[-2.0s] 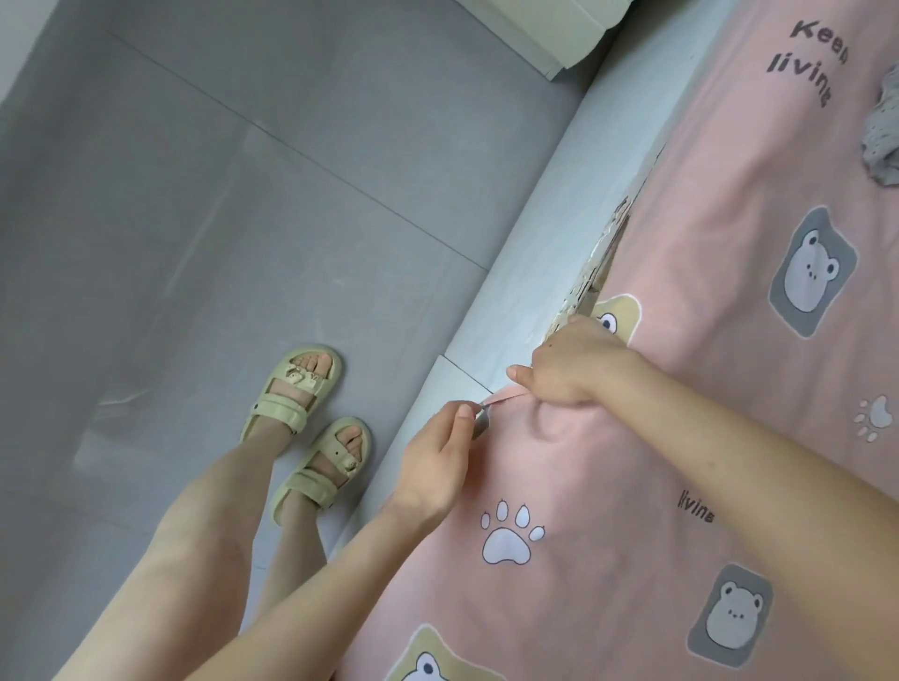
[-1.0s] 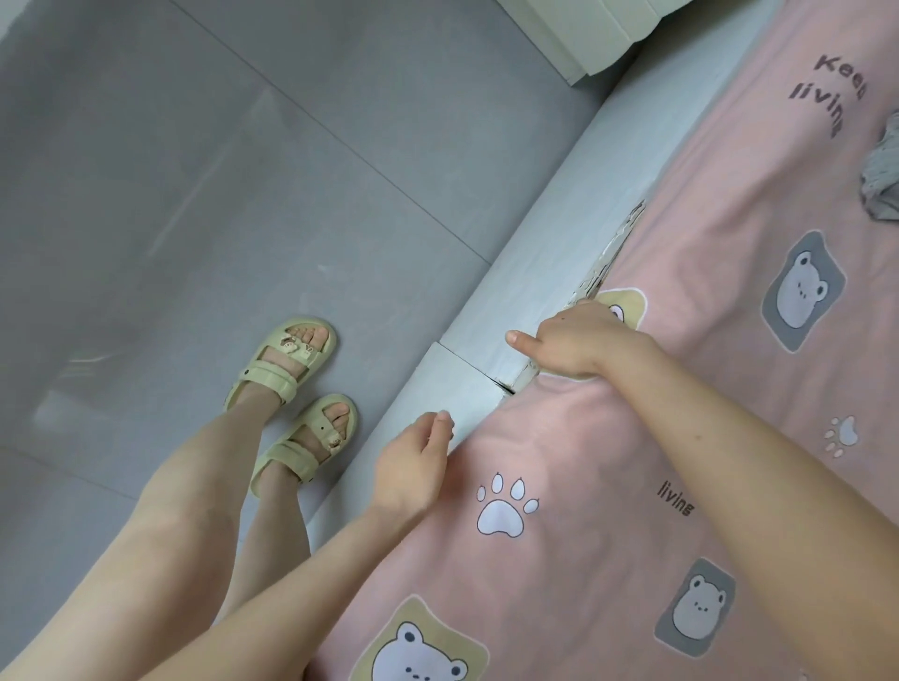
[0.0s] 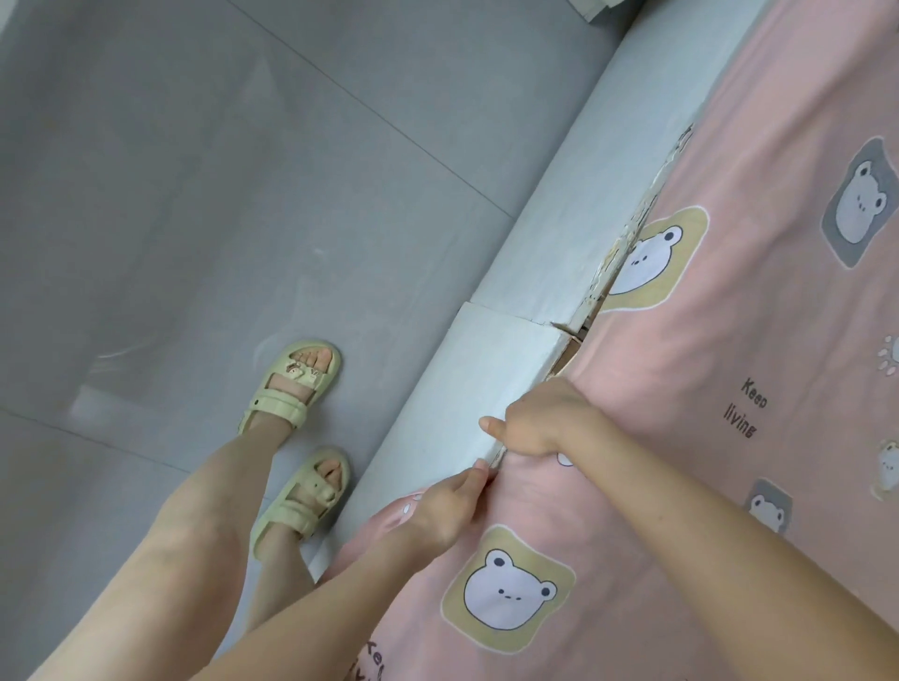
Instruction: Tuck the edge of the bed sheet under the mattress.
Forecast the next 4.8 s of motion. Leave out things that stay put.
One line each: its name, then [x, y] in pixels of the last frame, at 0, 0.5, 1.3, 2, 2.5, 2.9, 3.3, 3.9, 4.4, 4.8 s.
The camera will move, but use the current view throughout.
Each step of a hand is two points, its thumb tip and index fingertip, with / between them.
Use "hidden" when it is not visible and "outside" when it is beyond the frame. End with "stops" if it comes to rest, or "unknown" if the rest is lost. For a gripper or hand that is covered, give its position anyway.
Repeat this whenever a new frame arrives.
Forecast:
pink bear-print bed sheet: [716, 393] [671, 465] [622, 593] [637, 459] [658, 496] [608, 574] [534, 639] outside outside outside
left hand: [480, 456]/[502, 475] [449, 522]/[466, 536] [416, 618]/[406, 657] [439, 574]/[474, 595] [382, 612]/[384, 643] [286, 628]/[309, 655] outside outside outside outside
right hand: [480, 414]/[517, 426] [461, 495]/[486, 505] [443, 525]/[489, 544] [437, 530]/[483, 544] [412, 533]/[451, 517] [349, 643]/[397, 632] outside outside outside outside

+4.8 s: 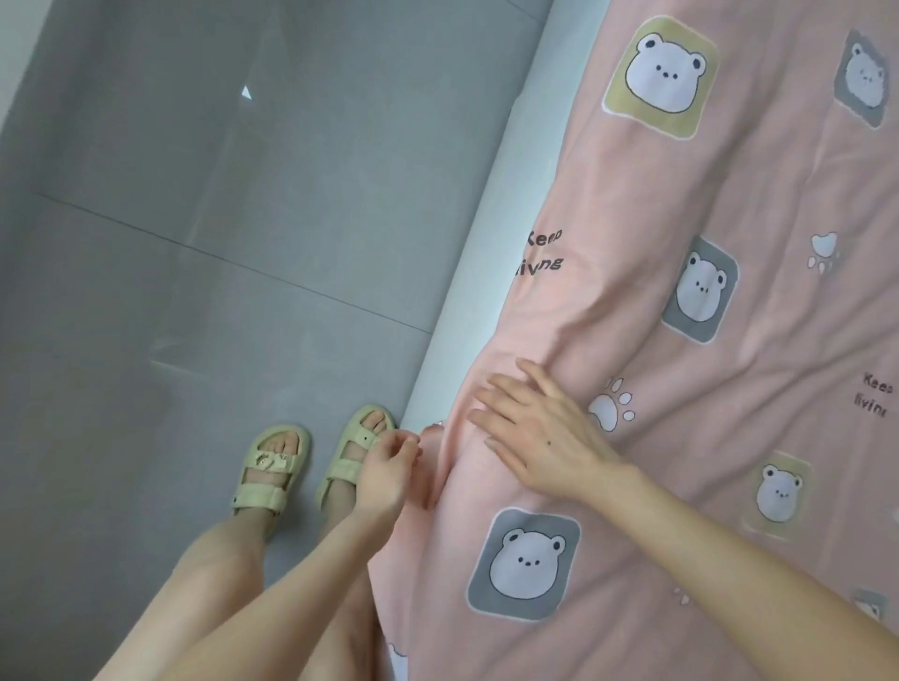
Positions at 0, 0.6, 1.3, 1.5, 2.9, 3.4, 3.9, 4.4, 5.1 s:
pink bear-print bed sheet: [674, 351] [627, 422] [732, 519] [732, 519] [625, 605] [600, 604] [609, 595] [609, 629] [638, 637]
left hand: [412, 440]/[422, 447] [372, 534]/[387, 542] [510, 613]/[504, 612] [572, 667]/[587, 632] outside/[460, 680] outside/[426, 658] outside outside outside
right hand: [490, 431]/[486, 414] [437, 446]/[453, 445] outside outside outside outside outside outside outside

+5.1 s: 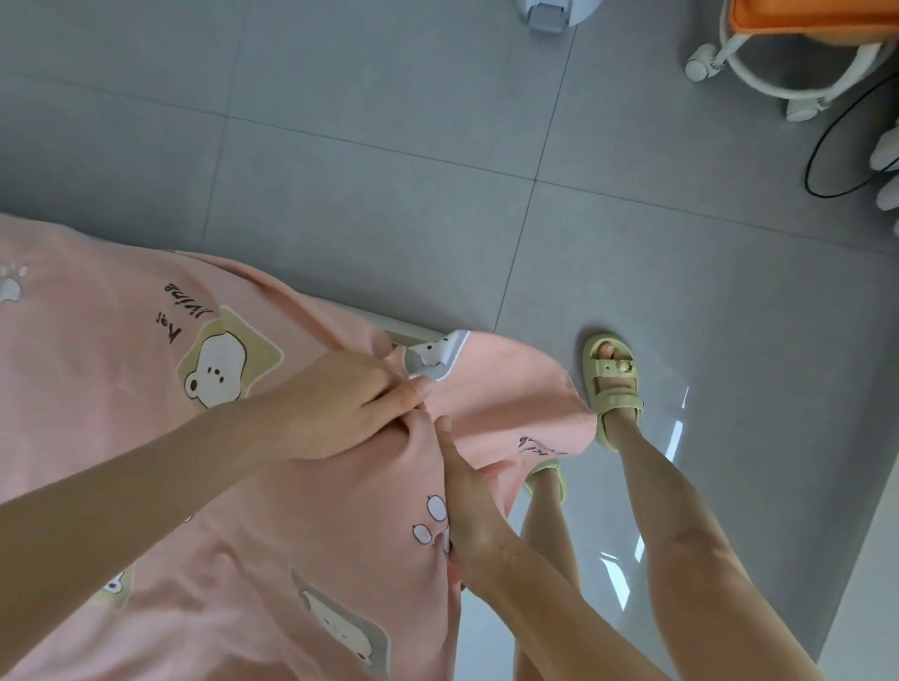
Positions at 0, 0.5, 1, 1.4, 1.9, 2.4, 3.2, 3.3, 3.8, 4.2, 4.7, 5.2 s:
pink bear-print bed sheet: [253, 491] [225, 525] [199, 535] [177, 542] [231, 492] [279, 500] [245, 474] [241, 466] [251, 457] [219, 420] [77, 658] outside
left hand: [438, 370]/[418, 421] [370, 412]/[369, 449] [350, 427]/[349, 477] [337, 427]/[329, 489] [412, 363]/[398, 418] [436, 341]/[419, 365] [405, 310]/[370, 335] [388, 304]/[353, 320] [381, 363]/[372, 340] [375, 349]/[367, 331] [267, 619]/[267, 608] outside
right hand: [426, 415]/[380, 442] [464, 398]/[446, 357] [374, 428]/[363, 399] [329, 456]/[315, 500] [423, 458]/[405, 466] [545, 464]/[514, 474] [469, 420]/[431, 438] [483, 409]/[454, 425] [417, 394]/[427, 373] [445, 365]/[463, 364] [379, 458]/[373, 446] [328, 619]/[303, 622]

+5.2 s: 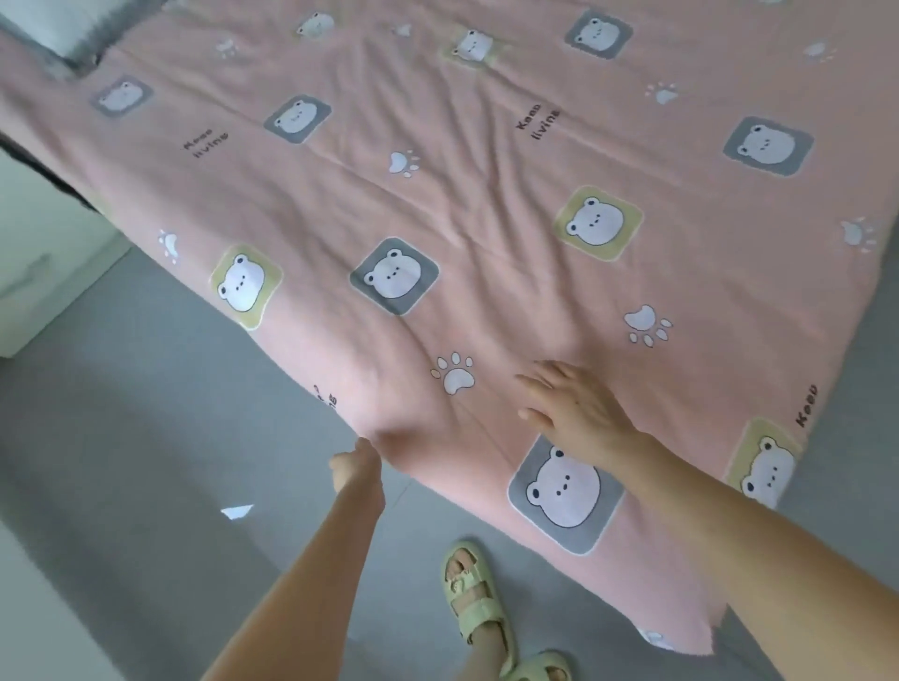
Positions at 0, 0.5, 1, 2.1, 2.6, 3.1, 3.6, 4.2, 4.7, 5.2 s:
pink bear-print bed sheet: [520, 239] [454, 258] [418, 279] [415, 336] [448, 349] [447, 376] [464, 370] [377, 313] [347, 280] [344, 280]
left hand: [360, 445]/[366, 457] [402, 452]/[408, 455] [389, 471]/[402, 475] [445, 469]/[449, 456] [497, 555]/[502, 557] [458, 509]/[466, 488] [461, 479]/[518, 448] [363, 422]/[387, 409] [311, 363]/[331, 360] [326, 367]/[334, 368]
right hand: [531, 416]/[528, 390] [444, 442]/[432, 443] [363, 366]/[372, 368] [372, 453]/[389, 429] [436, 482]/[451, 450] [434, 493]/[431, 454] [421, 498]/[430, 463] [301, 387]/[318, 363] [293, 366]/[307, 340] [230, 342]/[239, 341]

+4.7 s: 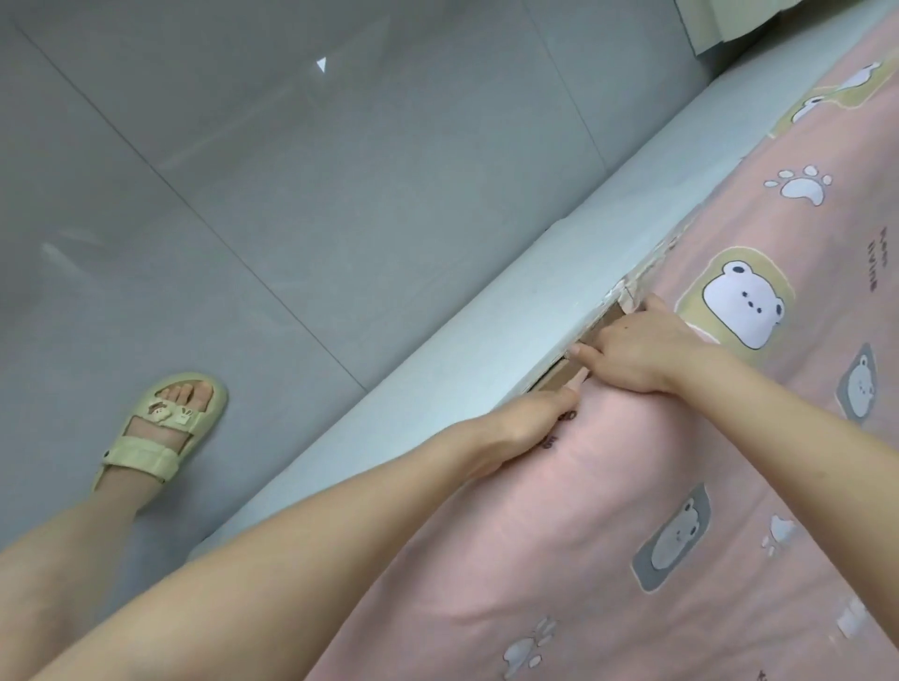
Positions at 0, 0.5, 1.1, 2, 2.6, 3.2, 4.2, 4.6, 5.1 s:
pink bear-print bed sheet: [674, 463] [675, 455] [731, 487] outside [677, 587] stops
left hand: [578, 387]/[579, 429] [553, 384]/[549, 399] [508, 375]/[511, 392] outside outside outside outside outside outside
right hand: [569, 334]/[591, 350] [656, 279]/[637, 274] [549, 393]/[547, 359] outside outside outside outside outside outside

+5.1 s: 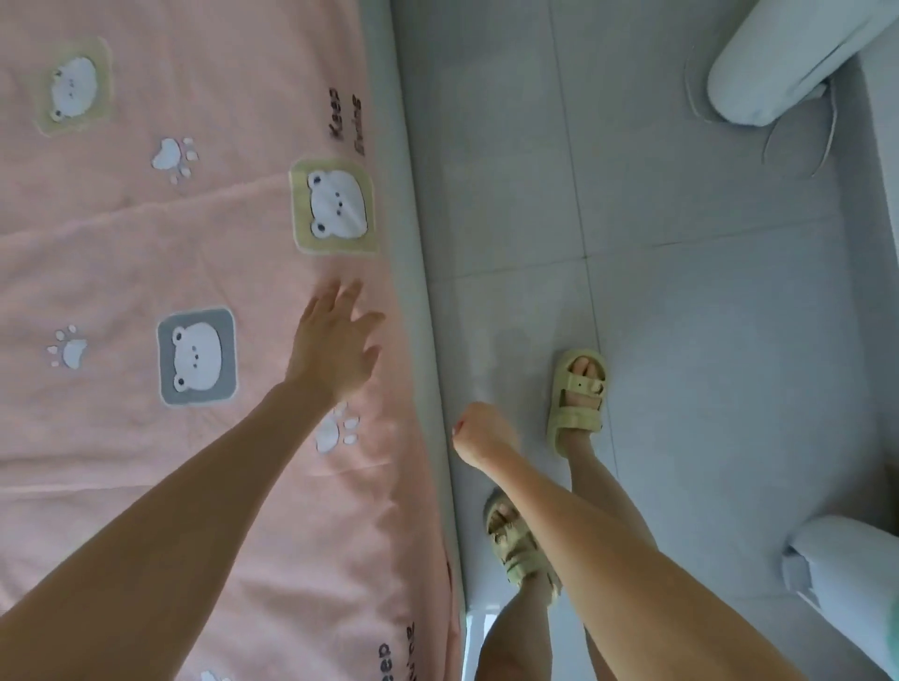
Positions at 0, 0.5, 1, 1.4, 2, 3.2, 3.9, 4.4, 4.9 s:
pink bear-print bed sheet: [197, 323] [197, 323] [197, 323] [197, 323] outside outside outside outside outside
left hand: [377, 339]/[379, 307] outside outside outside outside outside outside outside outside
right hand: [464, 430]/[459, 444] [431, 7]/outside outside outside outside outside outside outside outside

